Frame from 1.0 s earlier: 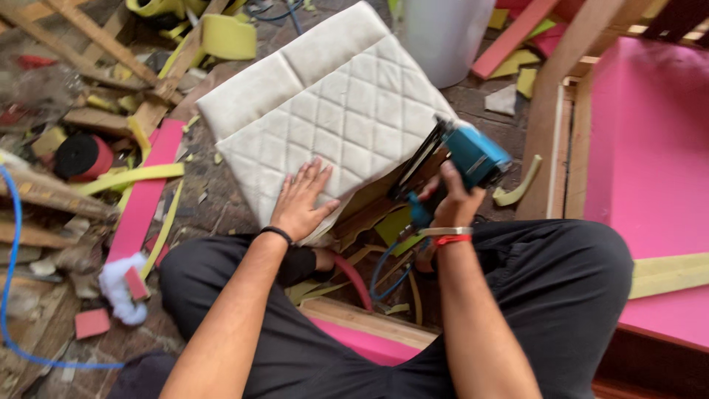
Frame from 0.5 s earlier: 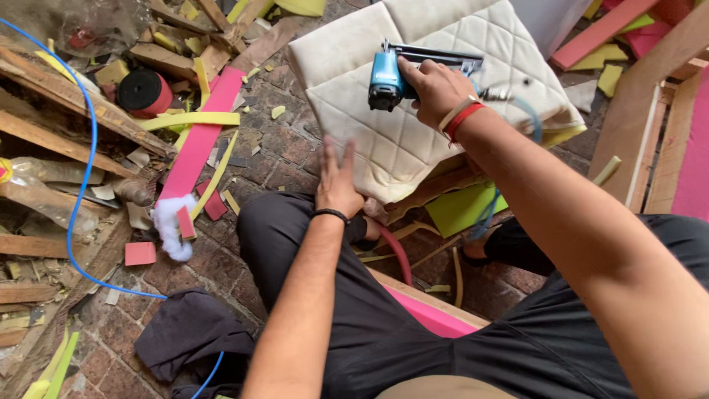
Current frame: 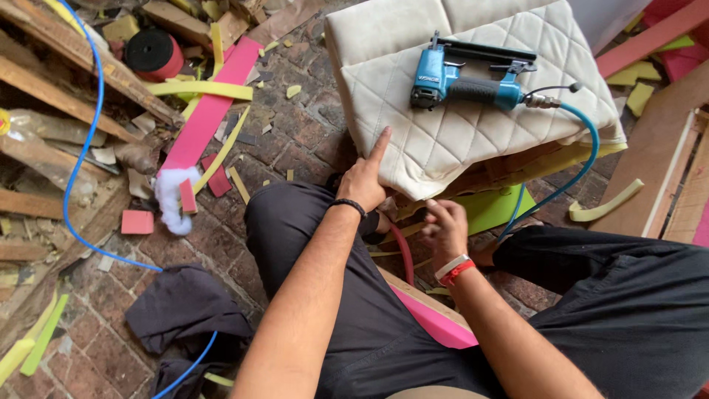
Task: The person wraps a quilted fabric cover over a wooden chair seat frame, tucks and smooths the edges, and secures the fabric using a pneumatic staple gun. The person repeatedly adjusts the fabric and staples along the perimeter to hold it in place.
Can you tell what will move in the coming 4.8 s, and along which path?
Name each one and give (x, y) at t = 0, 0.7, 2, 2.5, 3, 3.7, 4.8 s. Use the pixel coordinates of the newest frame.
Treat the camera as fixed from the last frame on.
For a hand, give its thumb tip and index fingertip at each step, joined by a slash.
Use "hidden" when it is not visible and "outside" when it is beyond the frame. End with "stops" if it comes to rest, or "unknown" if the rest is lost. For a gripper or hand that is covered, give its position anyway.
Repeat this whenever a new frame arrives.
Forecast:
blue pneumatic staple gun: (465, 78) (465, 78) (458, 74) (432, 214) (411, 217) (398, 223) (449, 214)
left hand: (376, 189)/(387, 128) (388, 189)/(396, 138) (402, 192)/(394, 135) (403, 191)/(393, 134) (391, 180)/(389, 132) (371, 182)/(389, 134) (398, 168)/(389, 126)
right hand: (434, 198)/(445, 195) (405, 197)/(401, 201) (438, 118)/(462, 54) (427, 232)/(439, 190) (413, 237)/(413, 216) (405, 246)/(405, 212) (439, 222)/(439, 215)

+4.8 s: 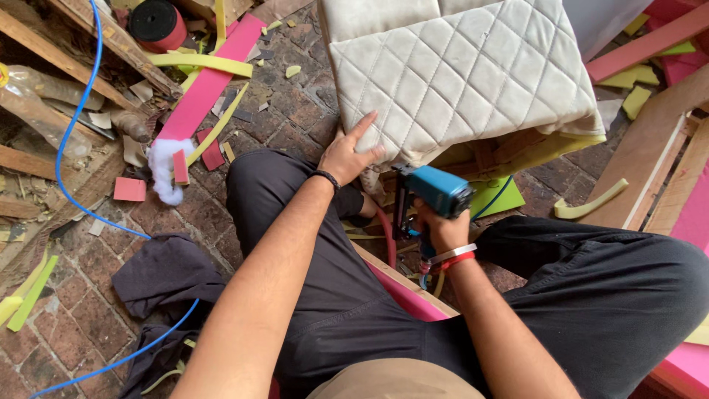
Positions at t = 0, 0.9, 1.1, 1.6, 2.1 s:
blue pneumatic staple gun: (430, 196) (456, 193) (484, 200) (494, 211) (479, 206)
left hand: (383, 149)/(378, 107) (396, 172)/(399, 124) (454, 206)/(454, 165) (457, 217)/(447, 197) (426, 167)/(435, 167)
right hand: (419, 204)/(420, 198) (475, 186)/(452, 179) (495, 197)/(480, 200) (508, 214)/(492, 196) (501, 200)/(488, 189)

